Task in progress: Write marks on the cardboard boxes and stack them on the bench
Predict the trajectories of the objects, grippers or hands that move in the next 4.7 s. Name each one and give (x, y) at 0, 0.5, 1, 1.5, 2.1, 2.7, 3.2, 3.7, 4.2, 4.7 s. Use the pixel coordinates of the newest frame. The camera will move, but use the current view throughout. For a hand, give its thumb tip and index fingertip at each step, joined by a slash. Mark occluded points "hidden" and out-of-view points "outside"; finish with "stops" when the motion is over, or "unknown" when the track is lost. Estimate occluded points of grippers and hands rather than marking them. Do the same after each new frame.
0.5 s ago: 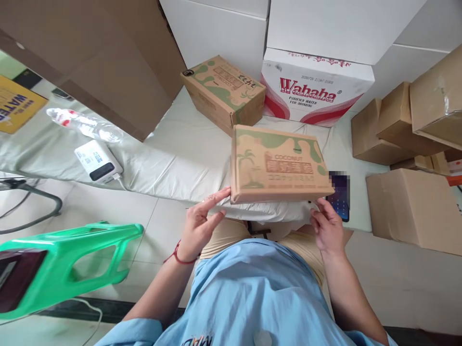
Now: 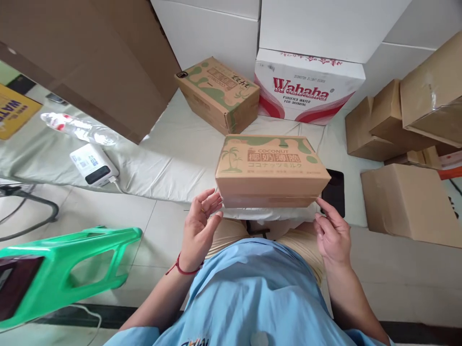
brown cardboard box with green coconut print: (270, 171) (245, 172) (235, 191) (243, 166) (246, 153) (268, 163) (243, 167) (254, 165) (274, 163) (272, 164)
black and clear pen: (318, 181) (318, 181) (318, 181) (318, 181) (318, 181) (318, 181) (318, 181) (304, 178) (312, 66) (262, 83)
left hand: (223, 210)/(215, 192) (179, 204)/(181, 196) (137, 203)/(150, 180) (193, 179)/(190, 176) (193, 171)/(200, 176) (232, 208)/(230, 215) (237, 227)/(215, 198) (258, 215)/(269, 196) (276, 211)/(286, 188) (272, 214)/(282, 194)
right hand: (315, 214)/(316, 200) (289, 241)/(299, 220) (308, 224)/(324, 184) (299, 202)/(297, 178) (280, 203)/(284, 176) (295, 220)/(295, 206) (322, 192)/(314, 187) (312, 175)/(311, 175) (268, 96)/(272, 94) (242, 108)/(249, 116)

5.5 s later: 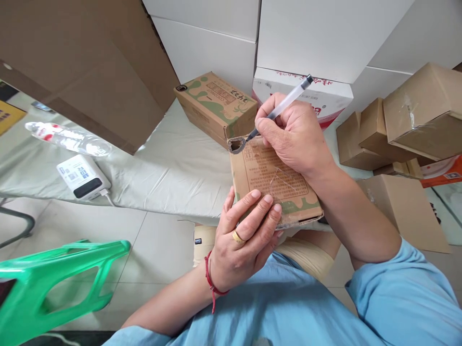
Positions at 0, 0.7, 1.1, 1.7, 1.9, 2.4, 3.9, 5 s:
brown cardboard box with green coconut print: (274, 181) (267, 180) (268, 180) (285, 191) (299, 165) (305, 140) (311, 143) (307, 143)
black and clear pen: (279, 109) (264, 115) (274, 111) (335, 183) (359, 179) (352, 168) (319, 196) (319, 196)
black smartphone: (346, 205) (346, 205) (346, 205) (346, 205) (346, 205) (346, 205) (333, 204) (314, 206)
left hand: (274, 228)/(281, 211) (273, 227)/(280, 211) (273, 229)/(281, 211) (270, 234)/(288, 224) (282, 207)/(302, 199) (281, 172)/(302, 166) (286, 184)/(293, 184) (241, 169)/(259, 174)
right hand: (254, 117)/(260, 130) (240, 125)/(248, 132) (251, 115)/(259, 126) (313, 185)/(322, 180) (326, 174)/(342, 170) (327, 163)/(336, 153) (322, 217)/(340, 208) (293, 222)/(322, 202)

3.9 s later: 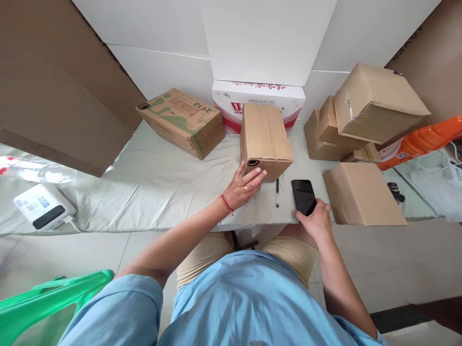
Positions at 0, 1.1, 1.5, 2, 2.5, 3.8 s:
brown cardboard box with green coconut print: (266, 142) (263, 143) (263, 143) (263, 141) (275, 141) (274, 155)
black smartphone: (304, 197) (277, 200) (256, 202) (278, 201) (285, 196) (297, 166)
left hand: (257, 185)/(264, 184) (211, 176)/(231, 178) (224, 177)/(232, 181) (259, 175)/(231, 158) (265, 172)/(251, 168) (268, 170)/(249, 141)
right hand: (298, 211)/(315, 200) (266, 220)/(290, 196) (246, 220)/(273, 197) (261, 218)/(289, 198) (266, 214)/(297, 194) (281, 191)/(298, 161)

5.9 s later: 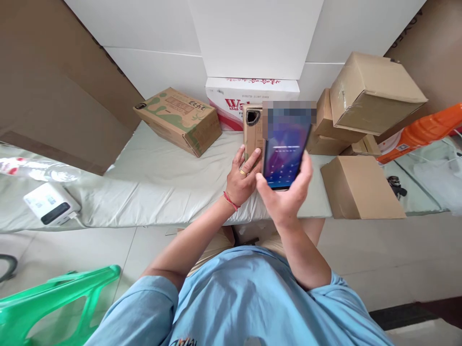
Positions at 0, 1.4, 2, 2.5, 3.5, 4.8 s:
brown cardboard box with green coconut print: (255, 136) (266, 141) (153, 195) (143, 188) (126, 175) (139, 132)
brown coconut-print cardboard box with handwritten number: (179, 120) (179, 120) (179, 120) (179, 120) (196, 132) (230, 166)
black smartphone: (286, 147) (311, 189) stops
left hand: (257, 171)/(264, 161) (250, 182)/(243, 158) (164, 247)/(124, 237) unknown
right hand: (262, 174)/(304, 151) (270, 186)/(273, 166) (190, 252)/(180, 229) (223, 170)/(221, 169) (222, 132)/(232, 135) (288, 201)/(287, 207)

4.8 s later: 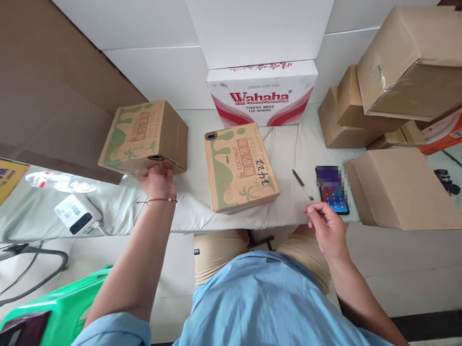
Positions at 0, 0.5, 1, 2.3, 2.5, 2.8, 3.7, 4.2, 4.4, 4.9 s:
brown coconut-print cardboard box with handwritten number: (240, 168) (240, 168) (247, 163) (235, 182) (232, 182) (216, 176) (237, 188) (243, 181) (246, 179) (241, 158)
left hand: (154, 156)/(153, 156) (203, 192)/(203, 191) (230, 219)/(217, 190) (223, 233)/(214, 221) (219, 234)/(210, 225) (211, 232)/(202, 218) (180, 278)/(170, 252) (189, 213)/(189, 210) (194, 204)/(196, 203) (200, 194)/(207, 193)
right hand: (308, 207)/(307, 212) (298, 209)/(296, 209) (272, 204)/(267, 199) (269, 222)/(268, 207) (267, 227)/(265, 208) (255, 246)/(244, 235) (300, 244)/(288, 251) (286, 214)/(283, 220) (284, 214)/(283, 220) (280, 200)/(278, 201)

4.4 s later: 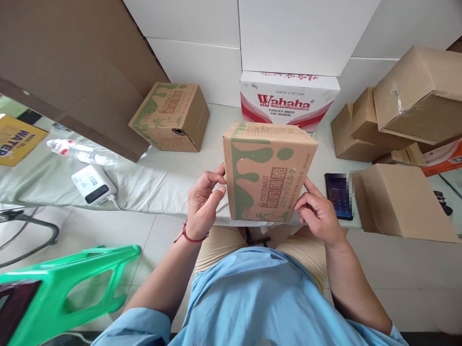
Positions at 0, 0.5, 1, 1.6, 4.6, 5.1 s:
brown coconut-print cardboard box with handwritten number: (267, 172) (261, 153) (269, 156) (276, 169) (226, 175) (246, 173)
left hand: (223, 186)/(224, 185) (223, 180)/(228, 181) (221, 184)/(227, 175) (241, 209)/(244, 179) (254, 213)/(264, 224) (276, 221)/(277, 230)
right hand: (297, 208)/(296, 213) (292, 197)/(289, 198) unknown

